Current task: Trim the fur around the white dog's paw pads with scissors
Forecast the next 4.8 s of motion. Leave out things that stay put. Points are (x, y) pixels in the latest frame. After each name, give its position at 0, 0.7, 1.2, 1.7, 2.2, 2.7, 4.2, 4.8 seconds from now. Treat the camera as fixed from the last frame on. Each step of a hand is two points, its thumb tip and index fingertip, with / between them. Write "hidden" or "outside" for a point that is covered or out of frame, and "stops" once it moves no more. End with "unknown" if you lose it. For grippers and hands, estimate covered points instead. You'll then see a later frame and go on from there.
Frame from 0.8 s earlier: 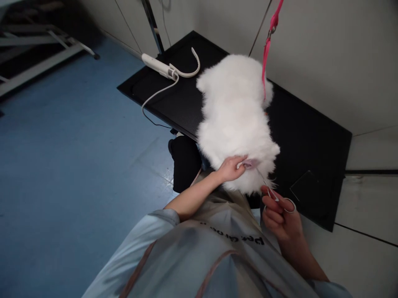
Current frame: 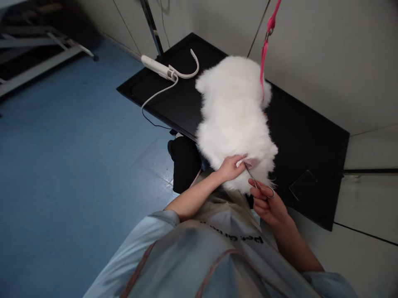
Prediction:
metal grooming scissors: (257, 183) (256, 178) (264, 180) (266, 181) (264, 180) (259, 178) stops
right hand: (259, 189)/(250, 182) (259, 182)/(249, 177) (271, 183)/(259, 182) (269, 184)/(258, 177) (265, 185)/(254, 177) (262, 181)/(251, 175) stops

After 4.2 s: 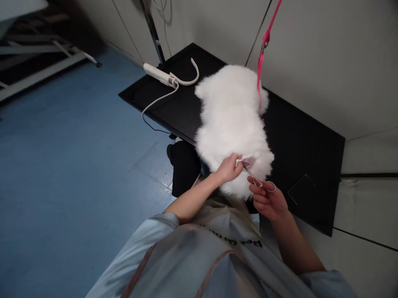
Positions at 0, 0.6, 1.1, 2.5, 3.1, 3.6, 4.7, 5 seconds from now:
metal grooming scissors: (257, 180) (258, 181) (260, 184) (263, 149) (243, 150) (250, 168) (252, 193) (249, 189)
left hand: (240, 163)/(242, 159) (240, 164)/(240, 162) (240, 165)/(240, 163) (227, 153)/(228, 159) (229, 153)/(233, 152) (234, 169)/(236, 157) (237, 181)/(240, 166) (237, 182)/(240, 168)
right hand: (260, 183)/(249, 180) (261, 185)/(251, 179) (263, 188)/(254, 181) (253, 164)/(259, 146) (227, 165)/(241, 150) (235, 175)/(246, 162) (259, 200)/(244, 194) (255, 199)/(243, 191)

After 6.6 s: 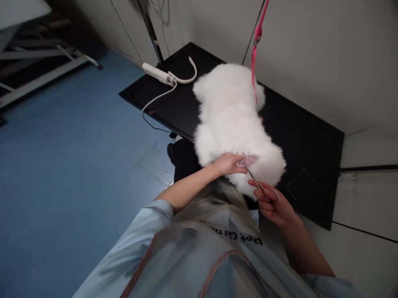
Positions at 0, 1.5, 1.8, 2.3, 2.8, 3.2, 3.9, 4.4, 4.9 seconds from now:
metal grooming scissors: (259, 184) (265, 187) (266, 186) (266, 195) (271, 189) (270, 187) (270, 193) (271, 192) (270, 196)
fluffy white dog: (233, 127) (238, 132) stops
left hand: (248, 173)/(242, 164) (254, 189)/(257, 173) (253, 186)/(258, 174) (254, 185)/(262, 174) stops
right hand: (261, 190)/(250, 183) (278, 204)/(266, 188) (282, 203)/(267, 188) (283, 213)/(268, 196) (290, 206)/(273, 191) (286, 202)/(272, 187) (289, 208)/(272, 192) (289, 210)/(272, 192) (275, 197)/(256, 199)

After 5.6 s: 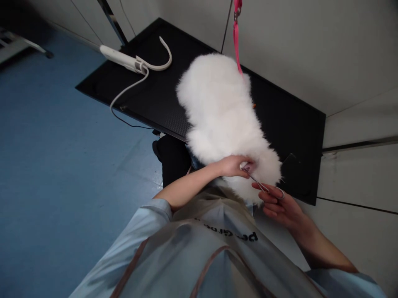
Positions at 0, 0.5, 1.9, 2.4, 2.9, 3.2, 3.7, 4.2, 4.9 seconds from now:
metal grooming scissors: (261, 185) (263, 189) (258, 183) (253, 151) (246, 151) (246, 150) (251, 154) (276, 190) (258, 180)
left hand: (249, 178)/(254, 162) (248, 178)/(253, 162) (249, 156)/(247, 161) (191, 139)/(191, 143) (240, 154)/(237, 160) (235, 146)/(233, 154) (232, 161)/(235, 152) (240, 165)/(246, 155) (240, 164)/(240, 163)
right hand: (267, 189)/(254, 187) (270, 192)/(257, 191) (274, 197)/(252, 191) (241, 162)/(250, 145) (239, 167)/(245, 153) (239, 166)/(244, 151) (239, 168)/(246, 155) (272, 194)/(262, 178) (261, 182)/(251, 180)

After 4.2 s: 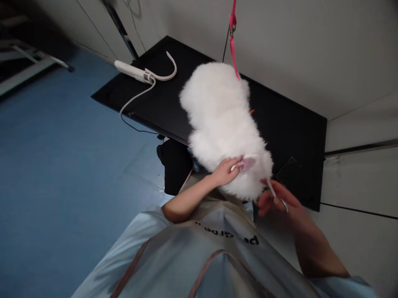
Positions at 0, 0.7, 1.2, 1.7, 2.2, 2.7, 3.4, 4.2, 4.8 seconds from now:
metal grooming scissors: (272, 191) (254, 181) (255, 175) (255, 180) (258, 182) (255, 181) stops
left hand: (238, 167)/(244, 158) (239, 166)/(238, 166) (237, 165)/(235, 164) (240, 166)/(240, 166) (239, 166)/(238, 166) (239, 168)/(238, 167) (240, 167)/(240, 166) stops
right hand: (268, 195)/(260, 179) (257, 182)/(248, 181) (262, 172)/(248, 177) (257, 180)/(249, 178) (260, 184)/(251, 181) (259, 179)/(249, 180) (264, 179)/(250, 182) (256, 179)/(248, 179) (263, 179)/(251, 183)

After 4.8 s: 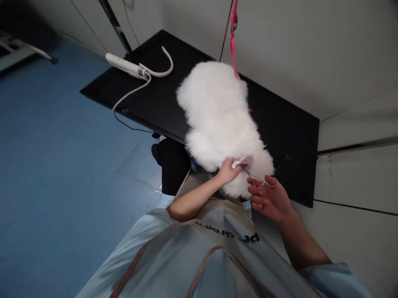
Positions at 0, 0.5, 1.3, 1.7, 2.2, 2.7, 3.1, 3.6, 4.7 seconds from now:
metal grooming scissors: (256, 178) (258, 179) (247, 173) (270, 150) (244, 150) (239, 168) (247, 180) (250, 163) (253, 186)
left hand: (241, 166)/(241, 165) (239, 165)/(237, 165) (241, 161)/(239, 164) (230, 154)/(232, 158) (170, 141)/(170, 137) (229, 160)/(229, 150) (232, 160)/(235, 160) (231, 155)/(231, 158) (240, 170)/(241, 157)
right hand: (263, 178)/(252, 182) (260, 178)/(252, 178) (260, 183)/(244, 180) (252, 169)/(260, 155) (234, 163)/(244, 145) (227, 175)/(240, 161) (242, 177)/(243, 161) (246, 175)/(246, 158) (266, 192)/(249, 188)

